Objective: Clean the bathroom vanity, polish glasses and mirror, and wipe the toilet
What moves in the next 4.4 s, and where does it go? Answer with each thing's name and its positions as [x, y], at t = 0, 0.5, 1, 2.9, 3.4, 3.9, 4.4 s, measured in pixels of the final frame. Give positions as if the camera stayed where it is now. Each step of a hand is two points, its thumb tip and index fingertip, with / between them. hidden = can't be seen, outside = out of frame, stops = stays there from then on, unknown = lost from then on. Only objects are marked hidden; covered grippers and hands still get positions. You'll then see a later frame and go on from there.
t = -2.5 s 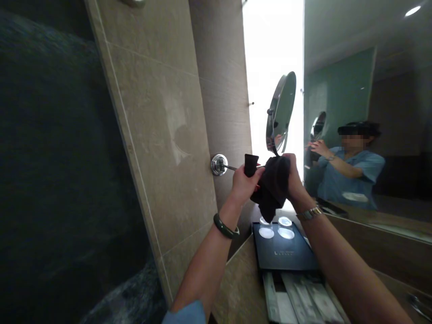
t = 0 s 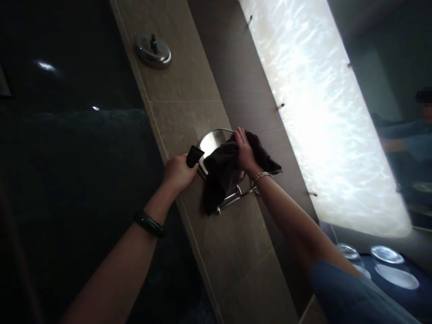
round chrome swing-arm mirror: [221, 155] [235, 152] [225, 155] [223, 157] [223, 156] [226, 152] [222, 155]
dark cleaning cloth: [229, 167] [278, 186] [235, 238] hidden [240, 192] [268, 186] [230, 263]
small black tube: [194, 157] [200, 155] [176, 150] [189, 155] [189, 156] [186, 155] [164, 157]
left hand: [197, 164]/[195, 164] [204, 165]/[203, 169] [197, 150]/[192, 152] [196, 165]/[195, 162] [197, 165]/[195, 162] [193, 166]/[193, 161] [191, 156]/[187, 155]
right hand: [235, 149]/[230, 136] [263, 164]/[263, 152] [234, 206]/[225, 193] unknown

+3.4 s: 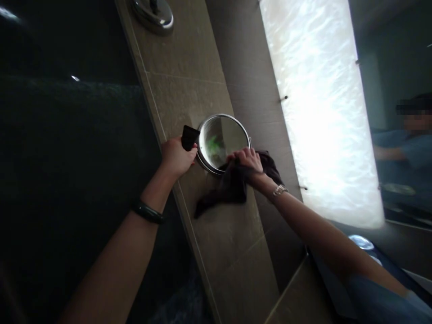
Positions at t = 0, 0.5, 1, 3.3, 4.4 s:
round chrome swing-arm mirror: [223, 143] [226, 140] [225, 141] [254, 145] hidden
dark cleaning cloth: [236, 182] [264, 178] [224, 248] outside outside
small black tube: [189, 140] [186, 139] [162, 137] hidden outside
left hand: [197, 149]/[196, 146] [193, 150]/[193, 146] [193, 138]/[188, 137] unknown
right hand: [240, 157]/[237, 155] [263, 153]/[261, 147] [231, 204]/[209, 184] unknown

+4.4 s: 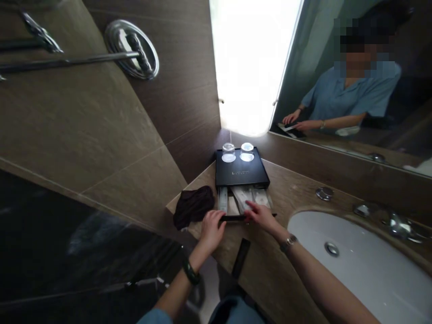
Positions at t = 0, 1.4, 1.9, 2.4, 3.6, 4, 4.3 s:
black amenity box drawer: [244, 203] hidden hidden outside hidden hidden hidden

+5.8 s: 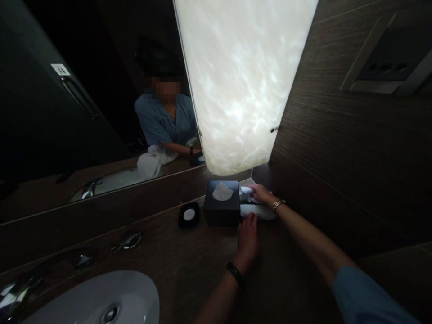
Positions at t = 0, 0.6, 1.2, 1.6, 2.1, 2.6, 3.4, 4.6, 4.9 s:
small white washcloth: [251, 193] [274, 302] [271, 278] [271, 257] [255, 221] [264, 218] stops
white hand towel: hidden hidden hidden hidden hidden hidden outside [270, 285] [270, 285]
left hand: [253, 232]/[256, 215] [251, 313]/[247, 280] [261, 267]/[259, 259] [267, 244]/[266, 241] [210, 198]/[205, 192] [181, 212]/[171, 208] outside unknown
right hand: [253, 193]/[247, 189] [300, 296]/[294, 287] [280, 287]/[273, 273] [281, 267]/[274, 248] [269, 225]/[256, 214] [281, 245]/[278, 230] outside unknown

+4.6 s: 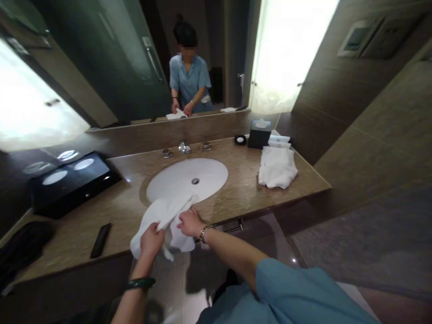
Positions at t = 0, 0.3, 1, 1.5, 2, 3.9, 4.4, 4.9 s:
white hand towel: [164, 225] [174, 228] [216, 199] [220, 202] [229, 258] [199, 221] [216, 221] [201, 215]
left hand: [163, 229]/[165, 225] [96, 224]/[96, 218] [194, 215]/[189, 209] [178, 212]/[179, 217] outside [115, 248]/[111, 251] [127, 270]/[125, 273] [115, 230]/[114, 227]
right hand: [178, 228]/[181, 225] [244, 181]/[241, 181] [265, 205]/[262, 206] [261, 212]/[259, 209] [311, 196]/[305, 196] [280, 202]/[280, 201] [276, 224]/[278, 221] [249, 191]/[252, 183]

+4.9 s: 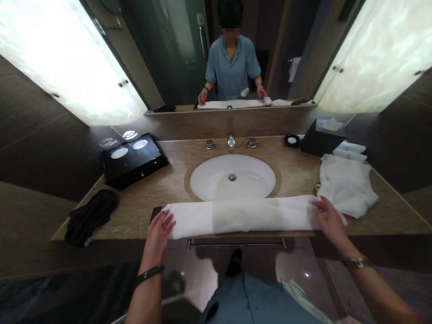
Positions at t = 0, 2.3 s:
right hand: [309, 206]/[311, 197] [322, 187]/[331, 182]

